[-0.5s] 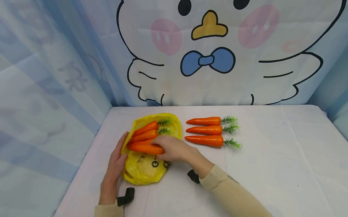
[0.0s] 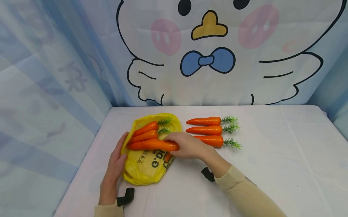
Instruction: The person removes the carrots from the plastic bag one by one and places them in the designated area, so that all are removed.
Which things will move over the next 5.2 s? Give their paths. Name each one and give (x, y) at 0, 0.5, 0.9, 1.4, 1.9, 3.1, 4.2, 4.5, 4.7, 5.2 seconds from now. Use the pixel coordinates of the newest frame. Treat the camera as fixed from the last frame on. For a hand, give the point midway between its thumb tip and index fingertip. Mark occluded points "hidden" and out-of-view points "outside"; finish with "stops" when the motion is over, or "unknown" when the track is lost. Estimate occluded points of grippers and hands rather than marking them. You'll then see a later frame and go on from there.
orange toy carrot with green leaves: (164, 145) (182, 144) (195, 144) (203, 153) (204, 155) (206, 151) (207, 153) (206, 153) (206, 153) (207, 151)
right hand: (168, 146) (185, 147) (200, 147) (208, 154) (210, 155) (215, 152) stops

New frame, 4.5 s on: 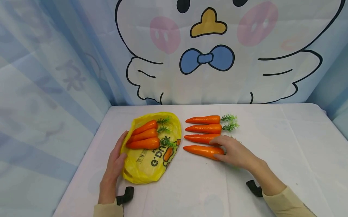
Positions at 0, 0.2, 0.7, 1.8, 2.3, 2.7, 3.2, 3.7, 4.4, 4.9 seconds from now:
right hand: (212, 150) (212, 149) (213, 148) (197, 137) (180, 133) (166, 132) (154, 133) (146, 140) (144, 145) (145, 147)

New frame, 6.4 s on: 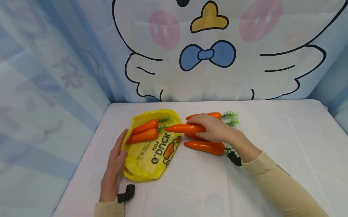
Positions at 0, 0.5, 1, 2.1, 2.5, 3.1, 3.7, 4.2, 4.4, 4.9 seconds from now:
orange toy carrot with green leaves: (188, 128) (215, 115) (234, 112) (253, 120) (255, 121) (256, 118) stops
right hand: (192, 130) (220, 117) (238, 113) (257, 120) (259, 121) (260, 117) (260, 116) (252, 111) (245, 108) (217, 105)

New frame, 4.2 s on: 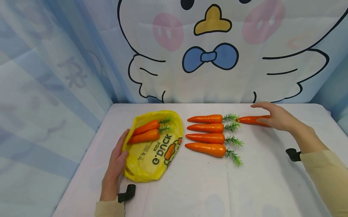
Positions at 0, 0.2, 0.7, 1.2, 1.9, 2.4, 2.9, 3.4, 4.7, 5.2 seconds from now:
orange toy carrot with green leaves: (146, 136) (146, 136) (146, 136) (146, 136) (146, 136) (146, 136) (146, 137) (145, 137) (153, 132) (164, 126)
right hand: (254, 113) (246, 110) (219, 107) (193, 109) (166, 120) (154, 127) (148, 134) (146, 135) (160, 132) (170, 127)

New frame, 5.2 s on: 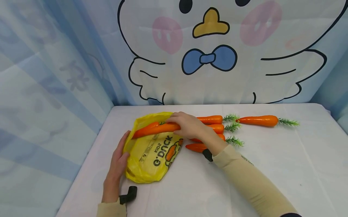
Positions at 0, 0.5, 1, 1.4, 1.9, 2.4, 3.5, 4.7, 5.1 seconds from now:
orange toy carrot with green leaves: (164, 128) (177, 126) (196, 121) (213, 116) (241, 118) (255, 121) (263, 134) (260, 130) (260, 130)
right hand: (171, 128) (182, 126) (202, 122) (219, 118) (244, 120) (260, 124) (267, 135) (266, 131) (267, 130)

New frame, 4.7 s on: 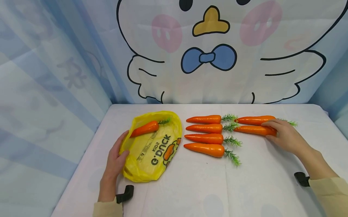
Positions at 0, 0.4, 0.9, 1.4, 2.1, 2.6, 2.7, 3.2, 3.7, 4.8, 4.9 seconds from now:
right hand: (264, 131) (265, 130) (262, 129) (245, 120) (209, 111) (182, 113) (177, 114) (162, 120) (151, 124) (151, 128) (151, 129)

